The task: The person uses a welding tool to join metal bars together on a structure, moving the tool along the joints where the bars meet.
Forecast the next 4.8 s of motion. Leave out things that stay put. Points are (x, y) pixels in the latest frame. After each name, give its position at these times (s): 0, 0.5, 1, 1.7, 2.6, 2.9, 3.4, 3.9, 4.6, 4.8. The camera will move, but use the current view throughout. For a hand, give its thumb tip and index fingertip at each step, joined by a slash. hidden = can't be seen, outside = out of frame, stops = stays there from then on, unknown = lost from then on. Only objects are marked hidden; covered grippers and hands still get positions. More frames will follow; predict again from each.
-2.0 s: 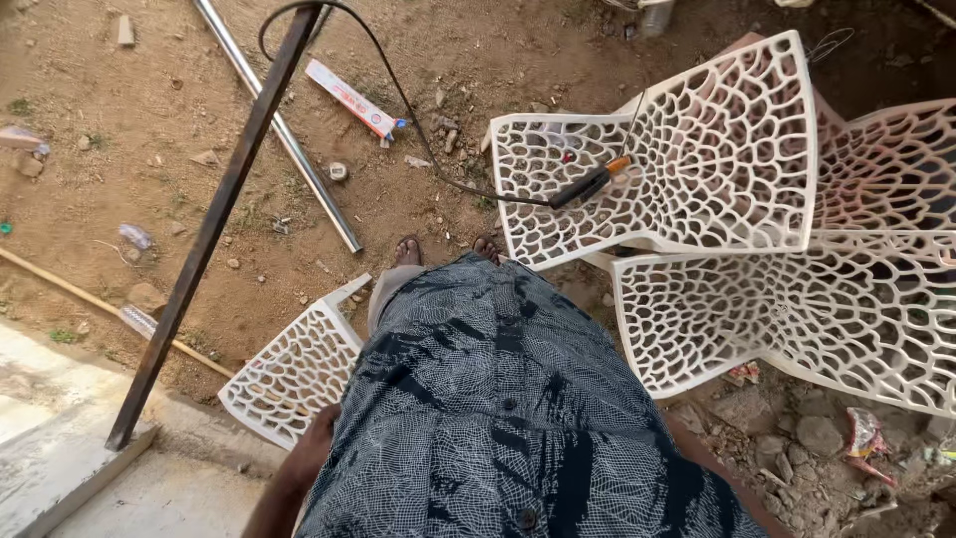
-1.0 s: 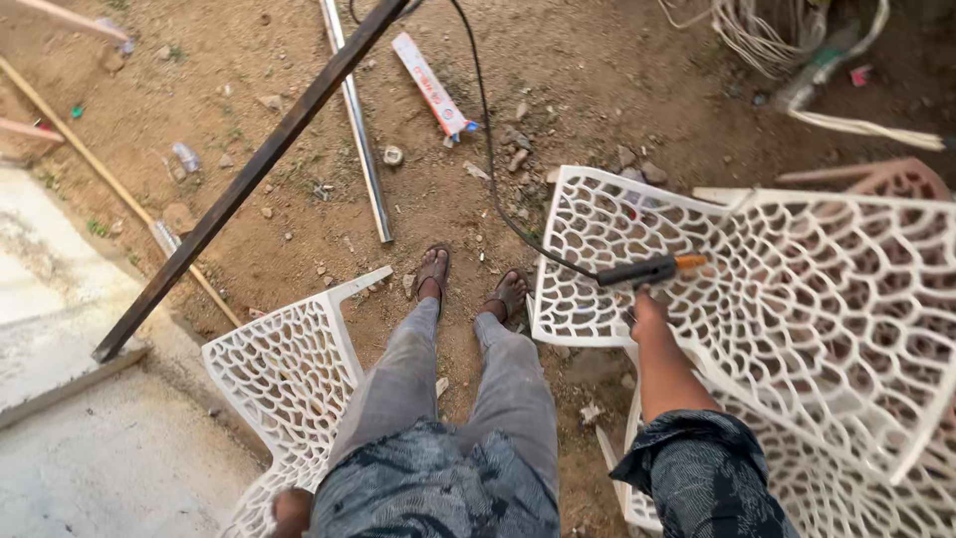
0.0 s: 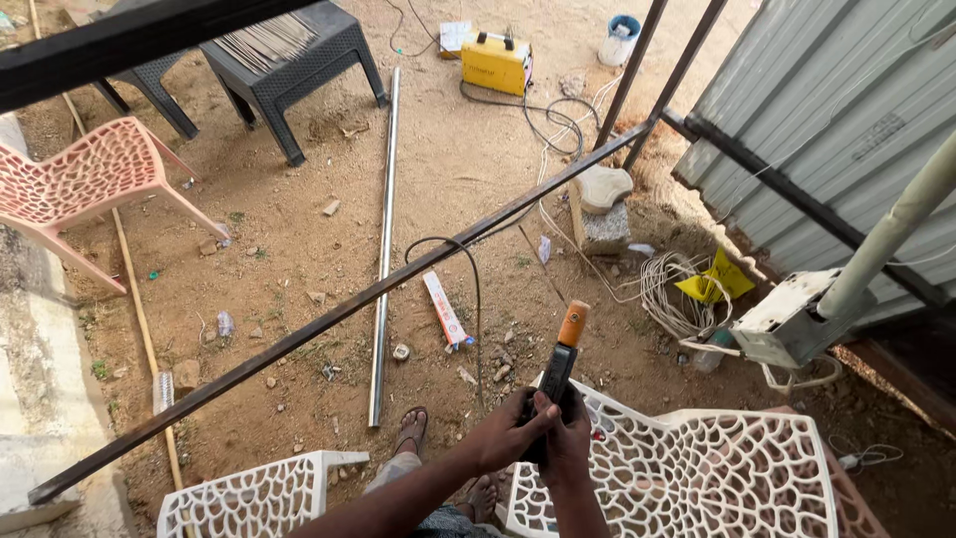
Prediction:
black and orange welding electrode holder: (560, 368) (520, 257) (538, 90) (545, 54) (551, 53) (553, 47) (552, 45) (546, 51) (554, 47) (554, 49)
left hand: (553, 408)/(542, 402) (527, 301)/(530, 305) (516, 126)/(524, 119) (516, 81)/(536, 92) (533, 103)/(536, 105) (533, 95)/(535, 96) (528, 95)/(535, 98) (522, 84)/(530, 115) (519, 74)/(531, 81) (521, 73)/(531, 82)
right hand: (544, 397)/(552, 383) (517, 300)/(538, 280) (506, 125)/(549, 105) (505, 88)/(561, 59) (510, 91)/(570, 63) (508, 83)/(576, 50) (503, 81)/(575, 48) (500, 98)/(572, 59) (509, 77)/(578, 44) (513, 74)/(576, 49)

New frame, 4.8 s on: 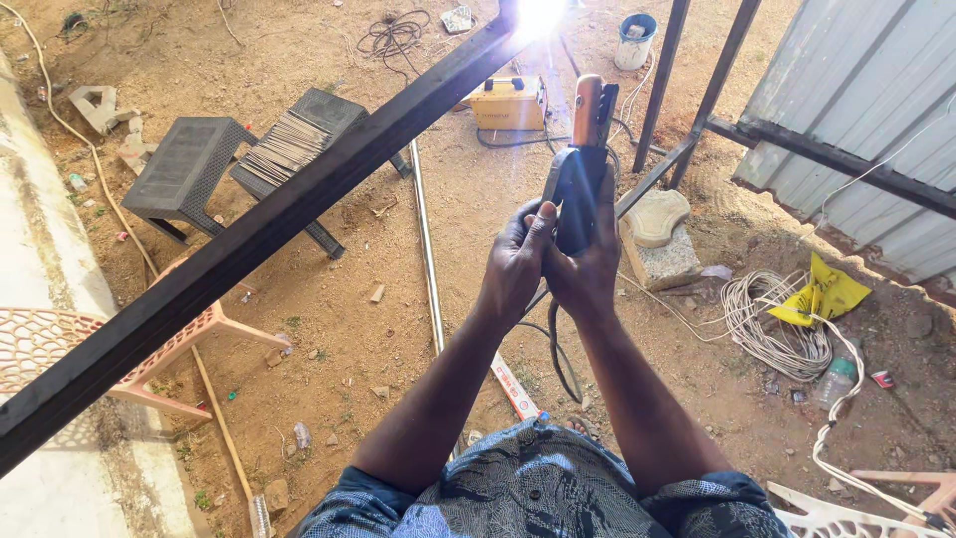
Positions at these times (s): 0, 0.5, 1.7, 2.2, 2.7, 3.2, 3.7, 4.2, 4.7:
left hand: (547, 209)/(559, 203) (550, 212)/(561, 202) (571, 223)/(561, 205) stops

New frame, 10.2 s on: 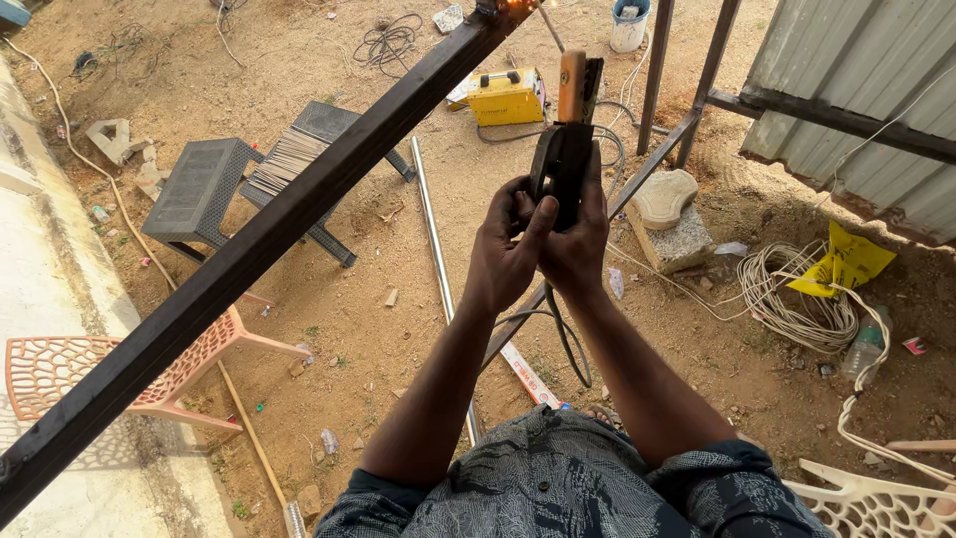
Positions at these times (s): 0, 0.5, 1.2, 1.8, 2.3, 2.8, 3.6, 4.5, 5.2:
black and orange welding electrode holder: (568, 148) (560, 150) (563, 144) (564, 147) (561, 148) (564, 147) (562, 148) (563, 145) (552, 169)
left hand: (548, 207)/(533, 180) (547, 210)/(532, 184) (547, 204)/(530, 177) (549, 208)/(533, 179) (546, 209)/(528, 183) (551, 206)/(534, 179) (549, 207)/(533, 181) (549, 205)/(533, 177) (540, 225)/(522, 205)
right hand: (520, 199)/(594, 142) (516, 202)/(585, 139) (519, 194)/(587, 135) (521, 199)/(589, 142) (515, 199)/(584, 140) (520, 197)/(588, 141) (517, 199)/(585, 139) (517, 196)/(586, 136) (507, 228)/(582, 162)

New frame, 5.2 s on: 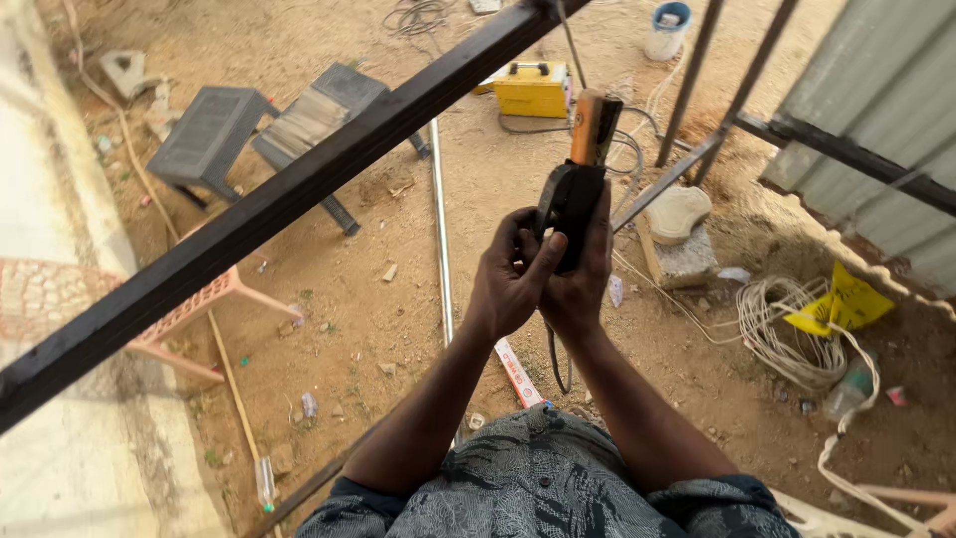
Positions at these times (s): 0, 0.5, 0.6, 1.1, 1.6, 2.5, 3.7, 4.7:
black and orange welding electrode holder: (577, 188) (366, 309) (323, 355) (155, 484) (150, 420) (144, 417) (72, 447) (71, 416)
left hand: (556, 241)/(541, 218) (412, 365)/(381, 343) (373, 400)/(350, 384) (206, 492)/(134, 492) (194, 419)/(153, 410) (180, 415)/(159, 410) (178, 526)/(134, 500) (218, 490)/(173, 459)
right hand: (523, 238)/(608, 186) (378, 385)/(385, 287) (339, 427)/(335, 332) (219, 494)/(141, 477) (215, 428)/(134, 421) (214, 421)/(132, 406) (110, 466)/(83, 423) (107, 431)/(77, 365)

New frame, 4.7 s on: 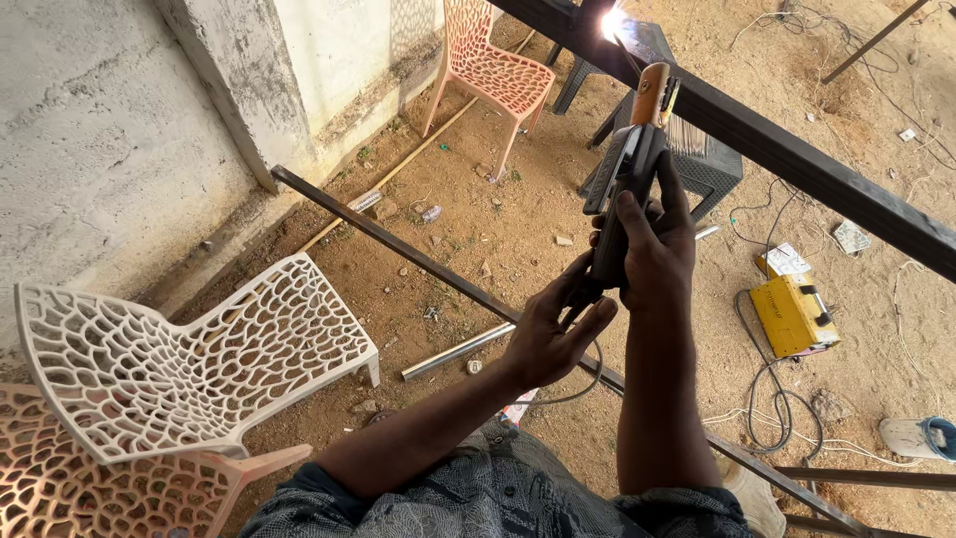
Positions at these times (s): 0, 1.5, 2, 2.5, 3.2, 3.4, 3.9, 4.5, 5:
black and orange welding electrode holder: (635, 170) (633, 169) (579, 192) (561, 193) stops
left hand: (611, 307)/(598, 250) (610, 309)/(597, 261) (590, 267)/(555, 218) (580, 238)/(555, 217) (580, 233)/(561, 222) stops
right hand: (625, 199)/(661, 151) (619, 207)/(664, 159) (573, 244)/(603, 198) (570, 229)/(583, 189) (567, 230)/(576, 190) stops

